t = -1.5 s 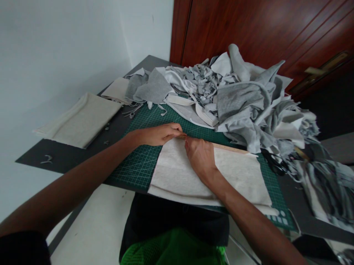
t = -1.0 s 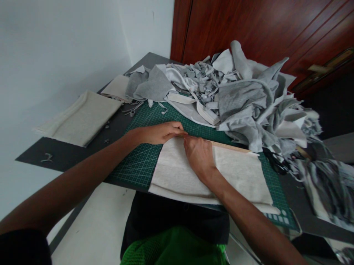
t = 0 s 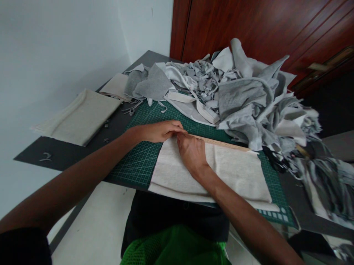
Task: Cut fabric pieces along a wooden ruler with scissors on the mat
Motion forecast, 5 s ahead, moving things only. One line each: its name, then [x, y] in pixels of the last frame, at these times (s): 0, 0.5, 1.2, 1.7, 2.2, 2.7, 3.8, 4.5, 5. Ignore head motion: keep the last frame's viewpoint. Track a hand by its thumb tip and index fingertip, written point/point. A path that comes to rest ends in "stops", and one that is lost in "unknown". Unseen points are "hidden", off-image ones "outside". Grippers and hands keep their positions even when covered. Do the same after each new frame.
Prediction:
pink tailor's chalk: hidden [195, 131] [187, 128] [187, 128] [184, 127] [181, 120] [178, 138] hidden hidden
left hand: [176, 133]/[188, 138] [179, 133]/[184, 138] [177, 133]/[187, 135] [183, 127]/[184, 130] [185, 128]/[184, 129] [185, 119]/[181, 119] [179, 136]/[177, 137] [177, 136]/[176, 141] [173, 135]/[172, 140]
right hand: [183, 139]/[180, 142] [192, 129]/[190, 130] [192, 138]/[191, 134] [192, 138]/[193, 140] stops

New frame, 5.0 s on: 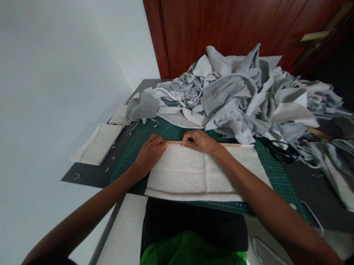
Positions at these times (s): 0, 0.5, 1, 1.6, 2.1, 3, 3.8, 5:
cream folded fabric piece: [207, 171] [207, 171] [207, 171] [207, 171] [207, 171] [202, 169] [187, 170] [175, 172]
wooden ruler: [206, 144] [205, 144] [206, 144] [204, 144] [203, 142] [202, 141] [191, 143] [176, 143]
pink tailor's chalk: hidden hidden hidden [152, 136] [159, 132] [169, 125] stops
left hand: [165, 145]/[166, 149] [161, 145]/[162, 148] [158, 144]/[157, 147] [154, 135]/[153, 136] [175, 132]/[177, 133] [181, 141]/[179, 144] [173, 143]/[176, 138] [202, 152]/[205, 154]
right hand: [183, 144]/[184, 146] [183, 144]/[184, 146] [183, 144]/[185, 146] [182, 144]/[185, 146] [181, 144]/[183, 145] [227, 141]/[222, 142] [218, 150]/[213, 150] [223, 156]/[220, 157]

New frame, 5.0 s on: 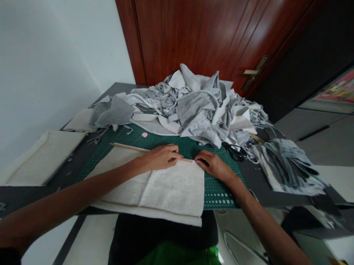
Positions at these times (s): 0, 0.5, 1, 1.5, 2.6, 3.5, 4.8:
cream folded fabric piece: [150, 183] [150, 183] [150, 183] [150, 183] [136, 182] stops
wooden ruler: [152, 152] [156, 153] [158, 154] [161, 153] [157, 155] stops
black tailor's scissors: [234, 150] [234, 150] [234, 150] [234, 150] [234, 150] [236, 151] [240, 234]
left hand: [178, 159]/[181, 162] [182, 161]/[187, 160] [192, 163]/[193, 165] [198, 164]/[198, 167] [184, 180]/[189, 183] stops
right hand: [196, 162]/[193, 163] [202, 162]/[201, 164] [204, 163]/[201, 164] [212, 160]/[208, 161] [182, 228]/[168, 212] [236, 154]/[235, 152] outside

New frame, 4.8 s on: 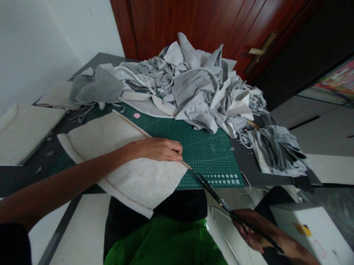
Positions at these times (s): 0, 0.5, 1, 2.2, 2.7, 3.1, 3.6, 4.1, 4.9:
black tailor's scissors: [228, 209] hidden hidden [216, 196] [216, 195] [216, 196] [215, 197] stops

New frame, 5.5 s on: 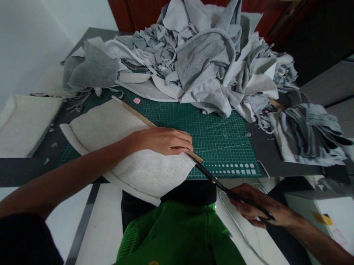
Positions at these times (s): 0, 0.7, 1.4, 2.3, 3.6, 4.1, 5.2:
left hand: [187, 150]/[191, 157] [188, 150]/[193, 159] [188, 150]/[193, 158] [188, 150]/[193, 158] [188, 151]/[193, 159] [189, 152]/[196, 160] [192, 156]/[197, 166]
right hand: [237, 211]/[241, 210] [234, 208]/[238, 208] [228, 203]/[234, 206] [228, 210]/[236, 206] [234, 199]/[233, 211] [222, 210]/[233, 209] [224, 208]/[233, 208]

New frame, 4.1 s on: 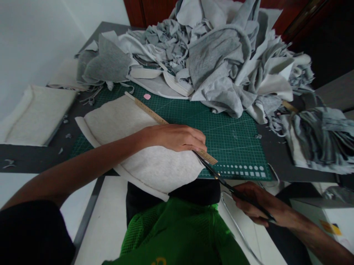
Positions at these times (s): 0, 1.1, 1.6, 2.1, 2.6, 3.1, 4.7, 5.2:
wooden ruler: [169, 124] [172, 127] [172, 126] [173, 126] [178, 127] [181, 120] [132, 137] [130, 133]
black tailor's scissors: [229, 187] [229, 187] [229, 187] [228, 188] [227, 188] [230, 187] [254, 125] [265, 133]
left hand: [199, 149]/[205, 158] [201, 154]/[206, 164] [201, 154]/[206, 163] [201, 153]/[207, 161] [202, 151]/[207, 159] [205, 135]/[214, 140] [167, 150]/[172, 148] [166, 146]/[171, 146]
right hand: [230, 209]/[241, 209] [233, 207]/[240, 208] [231, 205]/[240, 208] [230, 205]/[240, 210] [228, 209]/[240, 209] [234, 204]/[241, 208] [270, 132]/[266, 130] [283, 137]/[272, 137]

